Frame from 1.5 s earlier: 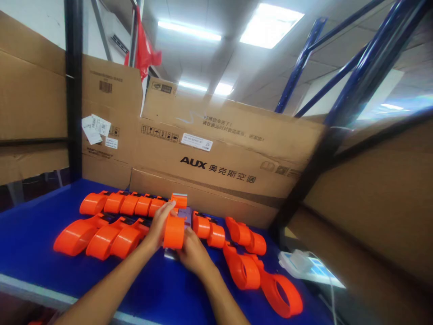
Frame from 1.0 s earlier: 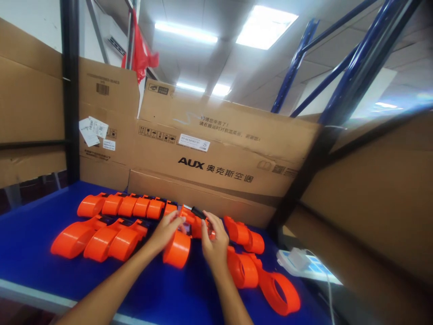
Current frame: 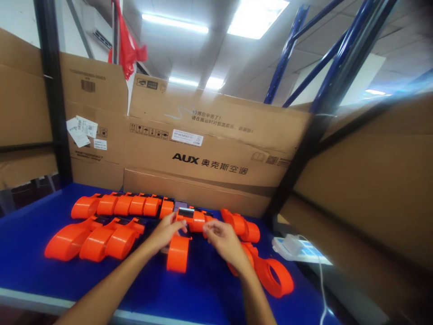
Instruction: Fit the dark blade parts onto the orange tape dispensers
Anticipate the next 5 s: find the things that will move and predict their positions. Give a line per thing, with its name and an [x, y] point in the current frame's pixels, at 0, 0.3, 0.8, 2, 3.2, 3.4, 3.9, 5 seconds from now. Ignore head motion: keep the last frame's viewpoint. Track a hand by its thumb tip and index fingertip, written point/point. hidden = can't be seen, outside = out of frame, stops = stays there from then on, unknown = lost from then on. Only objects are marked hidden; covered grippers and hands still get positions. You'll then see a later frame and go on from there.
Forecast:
orange tape dispenser: [179, 248] [179, 251] [179, 250] [180, 249] [180, 251] [180, 251] [180, 255] [182, 261]
small dark blue guard: hidden hidden [213, 238] [193, 218] [196, 217] [194, 220] [195, 223] [197, 224]
left hand: [186, 219]/[185, 221] [187, 221]/[186, 222] [188, 220]/[187, 222] [187, 216]/[186, 221] [187, 217]/[188, 219] [188, 218]/[187, 218] [189, 222]/[190, 222] [195, 233]/[195, 220]
right hand: [203, 227]/[202, 231] [213, 266]/[208, 262] [215, 240]/[212, 240] [198, 221]/[195, 217] [198, 221]/[197, 214] [197, 223]/[196, 217] [197, 227]/[199, 218] [204, 219]/[202, 210]

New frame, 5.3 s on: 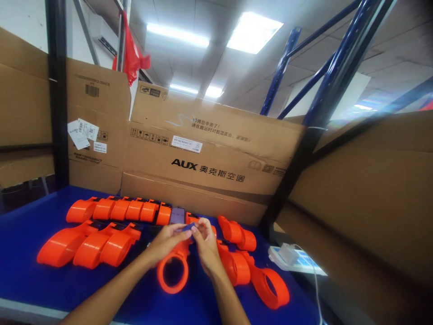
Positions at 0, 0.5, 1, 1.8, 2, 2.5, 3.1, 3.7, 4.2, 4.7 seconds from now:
orange tape dispenser: [174, 265] [171, 249] [171, 249] [172, 257] [172, 257] [193, 244] [193, 246] [181, 223] stops
small dark blue guard: [188, 228] [175, 212] [173, 211] [178, 218] [177, 216] [179, 221] [181, 223] hidden hidden hidden
large dark blue cover: hidden hidden hidden [195, 226] [193, 227] [197, 223] [198, 228] [194, 235] [192, 237] [190, 237]
left hand: [191, 232]/[192, 227] [175, 211]/[182, 218] [173, 209]/[181, 214] [178, 217]/[184, 220] [177, 216]/[185, 219] [181, 224]/[180, 213] [182, 226]/[182, 212] [183, 230]/[182, 209] [182, 227]/[178, 216] [182, 225]/[177, 214]
right hand: [194, 226]/[198, 223] [193, 230]/[193, 239] [195, 247]/[191, 245] [203, 224]/[204, 217] [200, 223]/[192, 214] [197, 226]/[197, 218] [194, 228]/[195, 218] [186, 242]/[195, 219] stops

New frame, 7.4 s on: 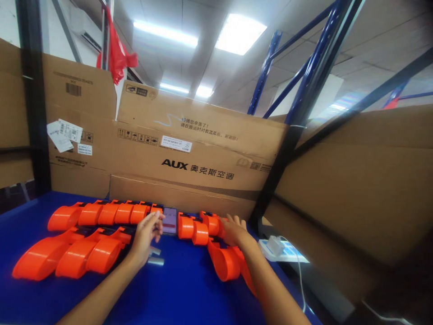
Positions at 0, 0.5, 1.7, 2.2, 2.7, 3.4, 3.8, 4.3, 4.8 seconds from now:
orange tape dispenser: [223, 227] [224, 221] [135, 219] [136, 221] [142, 227] [153, 235] [151, 242] [155, 249] [155, 250]
silver metal blade: [155, 251] [155, 251] [155, 251] [155, 251] [155, 251] [171, 229] [179, 217] [185, 212] [185, 213]
left hand: [159, 213]/[163, 216] [163, 214]/[168, 219] [127, 205]/[136, 206] [129, 204]/[139, 205] unknown
right hand: [228, 235]/[220, 217] [228, 230]/[225, 216] [120, 306]/[130, 260] [142, 313]/[137, 296] [182, 297]/[175, 286] [158, 256]/[157, 248] [178, 222]/[178, 226] [187, 214]/[186, 214] [187, 214]/[186, 214]

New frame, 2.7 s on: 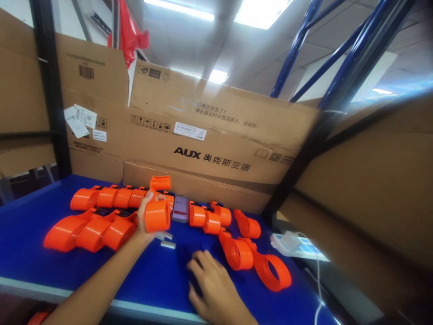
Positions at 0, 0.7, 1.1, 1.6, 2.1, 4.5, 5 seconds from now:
orange tape dispenser: [159, 213] [169, 222] [168, 229] [172, 235] [172, 235] [165, 226] [175, 237]
silver metal blade: [164, 237] [183, 217] [193, 206] [198, 201] [199, 202] [173, 191] [184, 199]
dark blade plate: [168, 245] hidden hidden hidden hidden hidden [196, 204]
right hand: [194, 280]/[188, 269] [171, 241]/[169, 233] [191, 210]/[190, 214] [200, 203]/[200, 203] [201, 203]/[199, 203] [179, 216]/[175, 212] [195, 207]/[192, 197]

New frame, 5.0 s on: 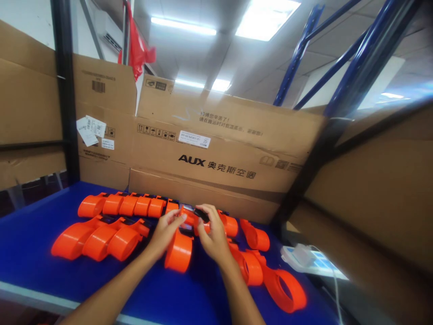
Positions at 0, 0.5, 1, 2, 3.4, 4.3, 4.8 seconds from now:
orange tape dispenser: [179, 247] [181, 252] [182, 258] [182, 259] stops
dark blade plate: [201, 214] [193, 215] [191, 217] stops
small dark blue guard: hidden hidden hidden [229, 279] [204, 224] [199, 227] [198, 228]
left hand: [187, 214]/[186, 212] [189, 219]/[190, 214] [193, 225]/[192, 219] stops
right hand: [200, 217]/[197, 206] [196, 219]/[192, 212] [208, 221]/[200, 214] [229, 277]/[228, 275] [204, 228]/[204, 214] [202, 232]/[201, 222] [203, 233]/[198, 228]

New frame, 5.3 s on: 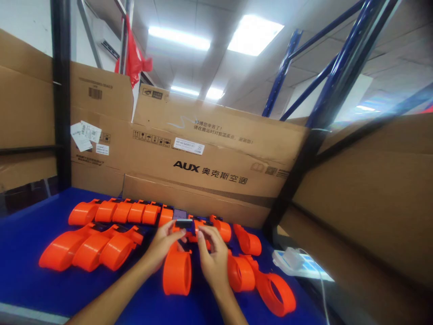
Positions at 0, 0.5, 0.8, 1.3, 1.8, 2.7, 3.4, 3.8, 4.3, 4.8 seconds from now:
orange tape dispenser: [177, 267] [177, 269] [174, 270] [173, 263] [173, 260] [172, 261] [172, 263] [178, 257] [190, 246] [190, 246]
small dark blue guard: [191, 229] [188, 230] [184, 227] [181, 224] [177, 221] stops
large dark blue cover: hidden hidden hidden hidden hidden [194, 255] [192, 232] [192, 226] [190, 224] [193, 227]
left hand: [187, 229]/[186, 222] [190, 238]/[190, 221] [187, 230]/[188, 222] [181, 223]/[186, 220] [175, 219]/[183, 218] [179, 219]/[185, 221] [177, 219]/[185, 217] [176, 220]/[179, 216] [176, 222]/[174, 212] [175, 222]/[174, 210]
right hand: [199, 232]/[197, 225] [192, 224]/[188, 219] [188, 226]/[188, 221] [199, 219]/[197, 228] [192, 256]/[198, 250] [209, 260]/[199, 250] [203, 219]/[191, 219] [198, 224]/[193, 215] [194, 232]/[192, 221] [195, 232]/[194, 218]

